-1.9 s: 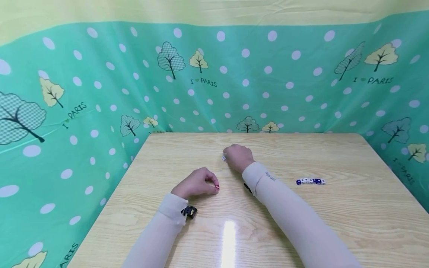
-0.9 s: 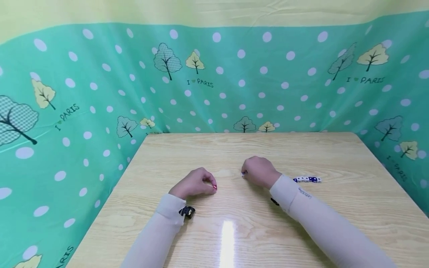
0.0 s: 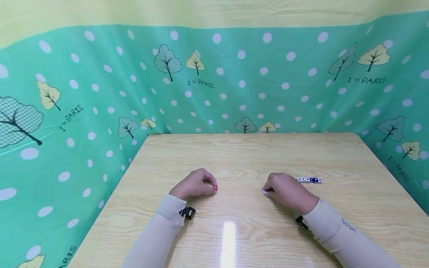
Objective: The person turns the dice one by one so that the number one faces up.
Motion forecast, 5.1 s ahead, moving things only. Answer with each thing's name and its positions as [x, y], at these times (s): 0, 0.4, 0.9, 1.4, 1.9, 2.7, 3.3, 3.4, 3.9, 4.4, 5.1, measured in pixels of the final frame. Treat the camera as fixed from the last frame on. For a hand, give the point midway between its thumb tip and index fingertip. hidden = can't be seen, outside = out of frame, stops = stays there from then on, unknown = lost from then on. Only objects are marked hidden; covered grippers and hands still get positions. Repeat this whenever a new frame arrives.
white die: [265, 192] [266, 191] [264, 192] [263, 192] [264, 192] [264, 192] [263, 193] [264, 193] [264, 193] [267, 190] [279, 184]
right hand: [264, 196] [264, 193] [262, 195] [261, 196] [263, 197] [262, 195] [262, 196] [263, 196] [262, 196] [265, 193] [278, 188]

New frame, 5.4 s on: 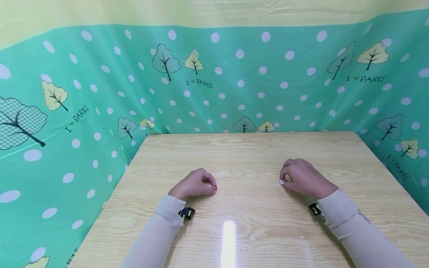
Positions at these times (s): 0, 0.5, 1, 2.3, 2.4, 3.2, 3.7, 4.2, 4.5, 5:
white die: [282, 182] [287, 180] [291, 180] stops
red die: [215, 188] [215, 188] [215, 188] [215, 188] [215, 188] [215, 188] [216, 188] [216, 188] [216, 189] [225, 186]
left hand: [213, 193] [213, 193] [212, 192] [213, 193] [213, 193] [213, 191] [214, 192] [214, 192] [213, 192] [222, 190]
right hand: [281, 186] [286, 184] [290, 183] [297, 183] [303, 183] [320, 184] stops

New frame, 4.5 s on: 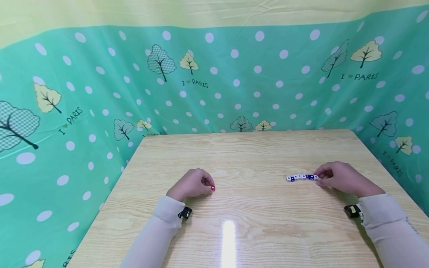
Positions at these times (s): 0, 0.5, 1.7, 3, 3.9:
red die: [212, 188] [222, 185] [263, 180] [285, 178] hidden
left hand: [210, 192] [219, 190] [260, 184] [284, 183] unknown

